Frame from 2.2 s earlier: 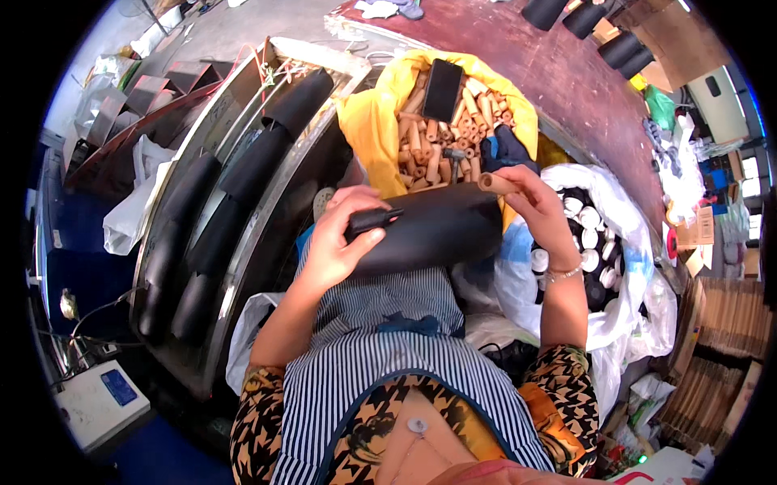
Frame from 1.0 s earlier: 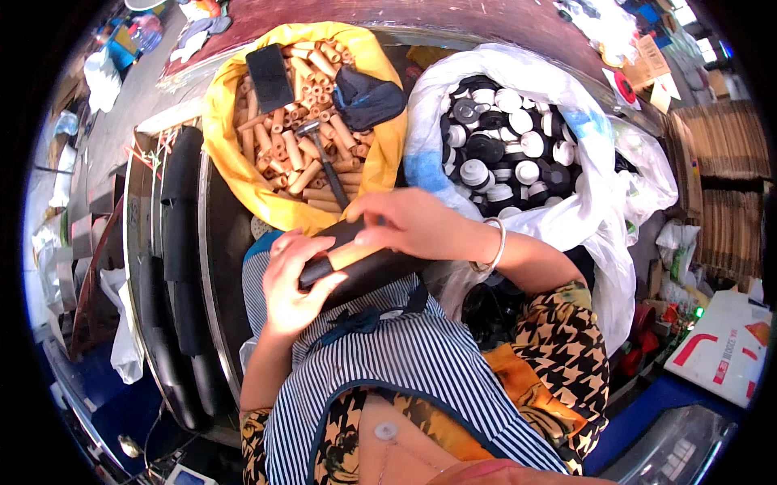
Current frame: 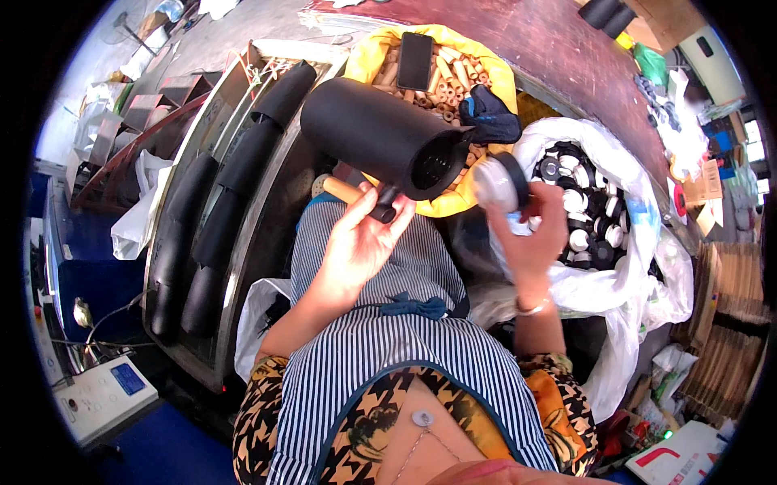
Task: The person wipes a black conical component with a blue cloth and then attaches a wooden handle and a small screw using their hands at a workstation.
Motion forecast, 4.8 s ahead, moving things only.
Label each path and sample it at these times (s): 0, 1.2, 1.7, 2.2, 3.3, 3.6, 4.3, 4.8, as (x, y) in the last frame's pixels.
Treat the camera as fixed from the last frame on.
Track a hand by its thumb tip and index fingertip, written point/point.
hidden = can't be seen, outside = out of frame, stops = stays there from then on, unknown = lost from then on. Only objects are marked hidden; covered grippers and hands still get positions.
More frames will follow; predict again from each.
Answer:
black conical jug body: (382, 136) (301, 148) (428, 130) (496, 322) (448, 236) (466, 257) (428, 302) (354, 266)
wooden tube handle: (344, 190) (243, 226) (373, 209) (468, 284) (406, 191) (424, 210) (374, 200) (402, 319)
black and white round lid: (500, 183) (381, 167) (417, 234) hidden hidden hidden hidden hidden
black round base cap: hidden hidden hidden hidden hidden (545, 326) (516, 289) (430, 236)
left hand: (371, 193)/(370, 189) (337, 193)/(337, 192) (387, 219)/(377, 186) (441, 303)/(443, 264) (378, 223)/(369, 191) (374, 231)/(374, 205) (313, 198)/(332, 211) (366, 337)/(380, 329)
right hand: (489, 202)/(528, 188) (389, 234)/(423, 132) (416, 212)/(404, 219) (470, 281)/(478, 271) (571, 335)/(574, 325) (548, 327)/(553, 313) (505, 378)/(505, 313) (408, 206)/(395, 220)

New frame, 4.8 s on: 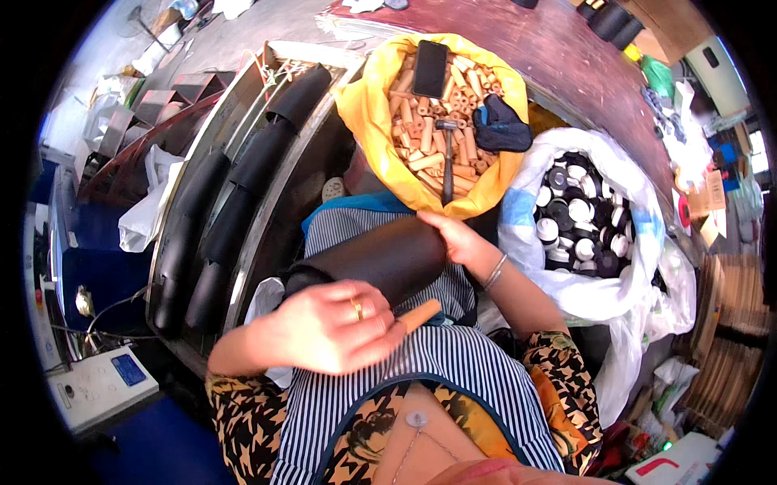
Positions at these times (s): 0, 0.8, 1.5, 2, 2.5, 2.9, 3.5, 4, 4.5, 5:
black conical jug body: (370, 264) (614, 99) (576, 60) (554, 7) stops
wooden tube handle: (416, 316) (640, 139) (597, 77) (576, 4) stops
black and white round lid: hidden (648, 71) (596, 32) outside hidden hidden hidden hidden hidden hidden
black conical jug body: (204, 179) (204, 179) (204, 179) (204, 179) (204, 179) (204, 179) (204, 179) (209, 195) (197, 114) (306, 103)
left hand: (376, 337)/(391, 329) (339, 222)/(333, 206) (324, 228)/(318, 218) (330, 229)/(323, 220) (330, 225)/(318, 214) (312, 253)/(306, 244) (235, 200)/(229, 191) (234, 164)/(232, 167) (171, 114)/(162, 109) (299, 98)/(292, 85)
right hand: (419, 212)/(405, 226) (647, 127)/(645, 125) (571, 83)/(586, 86) (523, 86)/(524, 70) (438, 146)/(428, 128) (337, 291)/(317, 283) (347, 287)/(324, 280) (343, 272)/(340, 273) (339, 285)/(325, 279) (336, 280)/(317, 269)

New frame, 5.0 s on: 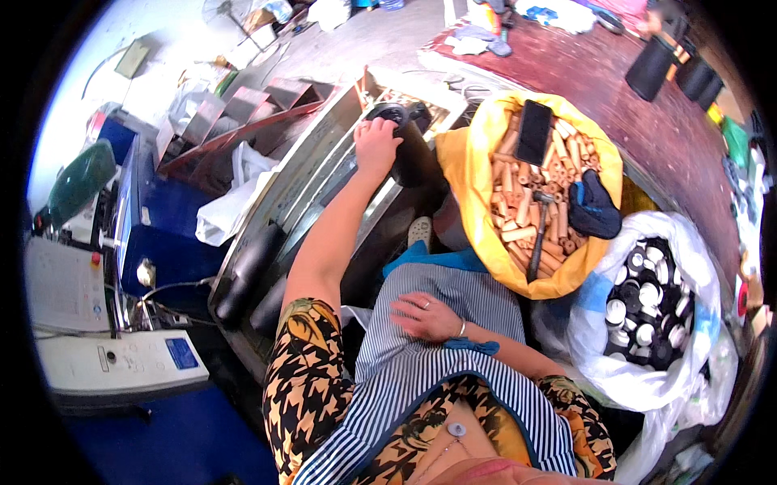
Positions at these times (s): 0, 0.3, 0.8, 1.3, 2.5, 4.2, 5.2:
black conical jug body: (407, 148) (403, 155) (410, 152) (413, 152) (360, 169) (488, 278) (505, 290)
blue and black cloth: (592, 206) (592, 206) (584, 199) (444, 152) (400, 224) (579, 176) (579, 176)
left hand: (400, 141)/(394, 127) (405, 137)/(385, 111) (421, 128)/(409, 112) (383, 164)/(371, 148) (326, 233)/(315, 221) (435, 294)/(430, 267) (433, 307)/(448, 315)
right hand: (411, 326)/(396, 314) (529, 249)/(535, 233) (579, 203)/(589, 193) (457, 170)/(456, 145) (409, 162)/(367, 163) (521, 215)/(514, 208) (488, 324)/(484, 312)

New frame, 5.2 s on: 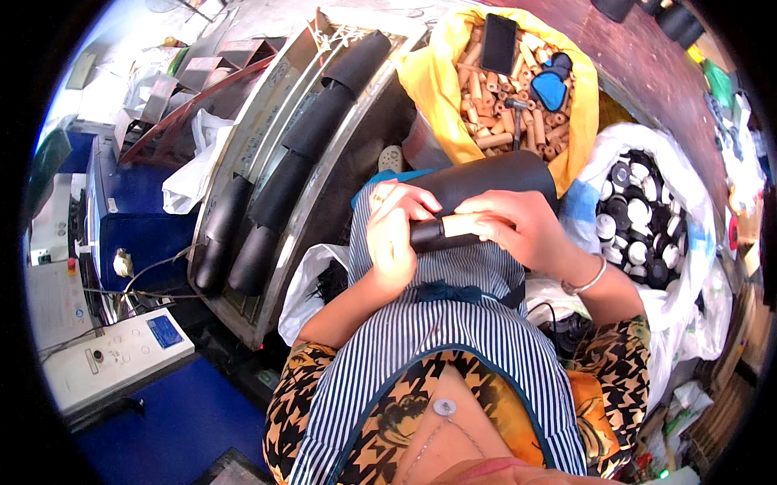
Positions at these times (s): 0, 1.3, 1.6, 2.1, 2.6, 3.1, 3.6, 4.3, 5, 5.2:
black conical jug body: (486, 188) (442, 172) (434, 147) (426, 144) (422, 145) (438, 147) (440, 149) (416, 137) (483, 209) (471, 229)
wooden tube handle: (466, 224) (381, 135) (395, 194) (396, 193) (394, 194) (403, 193) (406, 195) (390, 200) (419, 208) (420, 217)
black and white round lid: hidden (598, 229) (611, 214) (496, 165) (495, 166) (508, 173) (508, 172) (490, 177) hidden hidden
left hand: (405, 210)/(424, 221) (363, 151)/(365, 157) (417, 201)/(431, 200) (417, 190)/(431, 190) (419, 190)/(433, 191) (426, 190)/(441, 191) (428, 192)/(447, 193) (421, 201)/(424, 192) (415, 225)/(415, 199) (404, 230)/(415, 206)
right hand: (472, 226)/(465, 214) (598, 223)/(613, 234) (603, 212)/(625, 215) (494, 212)/(523, 146) (500, 206)/(491, 152) (529, 190)/(500, 174) (522, 193)/(506, 168) (485, 184)/(498, 174) (578, 329)/(570, 329) (581, 323)/(574, 325)

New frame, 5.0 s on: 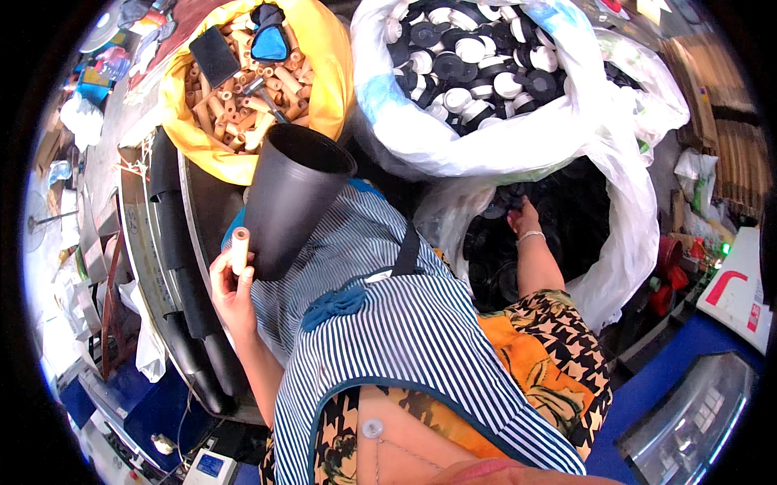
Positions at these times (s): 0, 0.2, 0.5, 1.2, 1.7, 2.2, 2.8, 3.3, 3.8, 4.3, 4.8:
black conical jug body: (291, 198) (307, 217) (305, 227) (241, 261) (210, 272) (211, 252) (210, 271) outside outside hidden hidden
wooden tube handle: (240, 250) (258, 249) (269, 246) (213, 287) (175, 269) (243, 286) (245, 264) outside hidden hidden hidden
black round base cap: hidden (510, 197) (515, 208) (270, 178) (245, 203) (271, 164) hidden hidden hidden hidden hidden
black conical jug body: hidden hidden hidden hidden hidden hidden hidden hidden hidden (340, 351) (357, 340)
left hand: (249, 264)/(232, 247) (257, 269)/(244, 247) (265, 268)/(248, 254) (222, 314)/(199, 310) (174, 302)/(173, 284) (221, 314)/(207, 312) (229, 284)/(222, 270) (226, 230)/(212, 215) (269, 350)/(266, 349) (341, 347)/(342, 348) (334, 337)/(333, 340)
right hand: (522, 195)/(515, 201) (521, 187)/(515, 194) (521, 209)/(526, 195) (272, 179)/(258, 159) (276, 252)/(245, 197) (253, 139)/(242, 148) (262, 181)/(261, 179) outside outside (196, 155)/(177, 159) (233, 219)/(219, 217)

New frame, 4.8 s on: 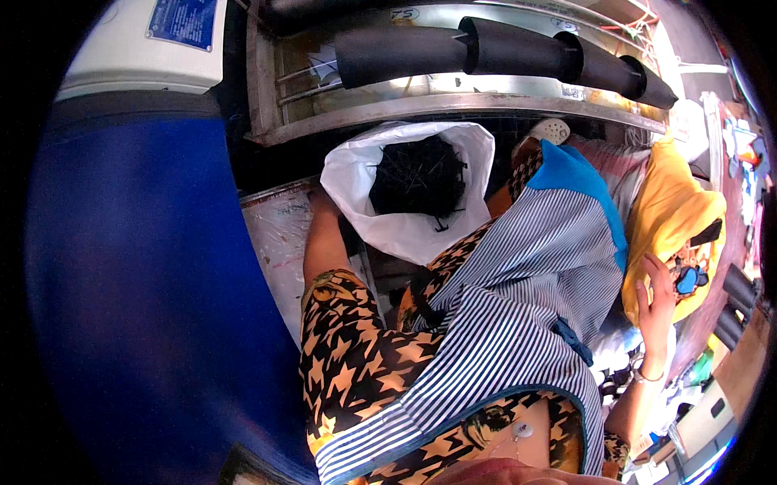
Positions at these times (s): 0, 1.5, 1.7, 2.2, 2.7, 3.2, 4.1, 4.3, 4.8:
blue and black cloth: (690, 280) (690, 280) (690, 280) (690, 280) (690, 280) (690, 280) (690, 280) (690, 280) (674, 267)
black conical jug body: (346, 230) (408, 184) (414, 174) outside (585, 4) stops
black conical jug body: outside outside outside outside outside outside (664, 157) (607, 132) (578, 135)
left hand: (341, 193)/(333, 187) (363, 159)/(375, 159) (365, 151)/(381, 148) outside outside outside (522, 25)/outside (483, 21)/outside (454, 58)/(466, 21)
right hand: (643, 284)/(648, 261) (482, 245)/(489, 208) (515, 230)/(521, 212) (510, 252)/(513, 236) (504, 256)/(500, 241) (497, 253)/(496, 240) (551, 268)/(562, 260) (622, 284)/(629, 278) (688, 271)/(691, 266)

